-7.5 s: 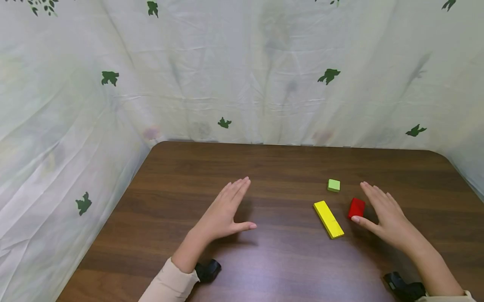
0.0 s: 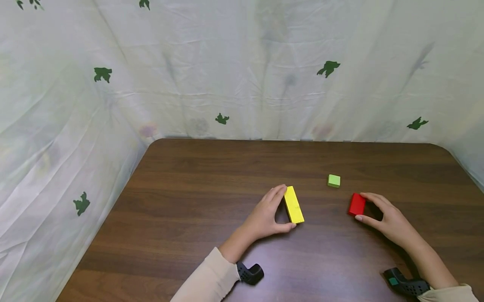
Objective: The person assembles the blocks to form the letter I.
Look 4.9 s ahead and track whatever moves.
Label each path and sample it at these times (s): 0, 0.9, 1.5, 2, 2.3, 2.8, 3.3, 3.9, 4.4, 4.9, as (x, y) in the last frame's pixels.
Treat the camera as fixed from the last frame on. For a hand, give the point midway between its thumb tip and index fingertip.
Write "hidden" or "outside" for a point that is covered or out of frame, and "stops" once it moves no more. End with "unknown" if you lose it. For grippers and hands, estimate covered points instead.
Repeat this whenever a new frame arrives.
long yellow block: (293, 205) (285, 209) stops
red block: (357, 205) (357, 205) (357, 205) (358, 204) (357, 203) (353, 204) (342, 206) (329, 211) (319, 217) (310, 223)
right hand: (350, 205) (351, 205) (351, 205) (353, 205) (352, 205) (347, 205) (336, 207) (324, 213) (313, 218) (304, 225)

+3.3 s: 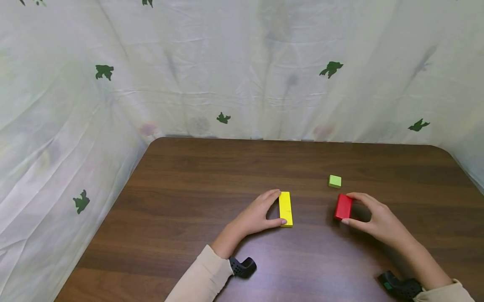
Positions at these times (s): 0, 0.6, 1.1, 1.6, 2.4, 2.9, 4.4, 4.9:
red block: (343, 207) (331, 212) (320, 218) (311, 223) (301, 235) (297, 241) (288, 243) (287, 240)
right hand: (337, 208) (325, 213) (314, 218) (305, 226) (294, 237) (290, 242) (283, 246) (283, 244)

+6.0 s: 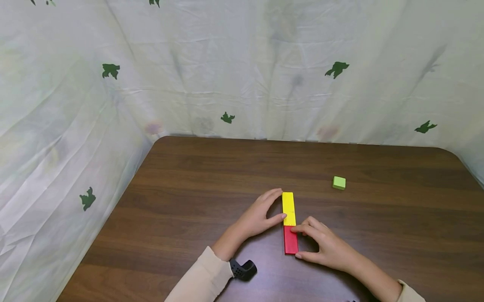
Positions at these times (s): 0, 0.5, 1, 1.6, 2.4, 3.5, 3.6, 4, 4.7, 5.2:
left hand: (277, 203) (278, 210) (281, 217) stops
right hand: (286, 243) (286, 243) (285, 243) (286, 241) (296, 215) (322, 182) (324, 182) (329, 179) (329, 181) (332, 182)

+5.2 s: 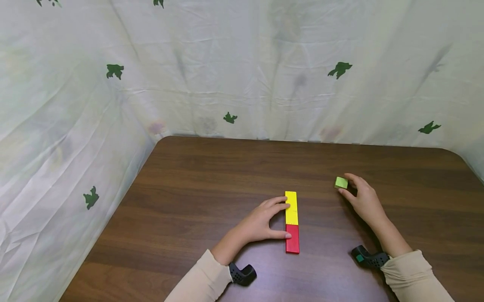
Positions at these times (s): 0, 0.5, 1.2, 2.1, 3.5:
small light green block: (341, 183) (340, 184) (335, 182) (322, 179) (302, 179)
right hand: (335, 182) (335, 183) (328, 181) (316, 179) (295, 179)

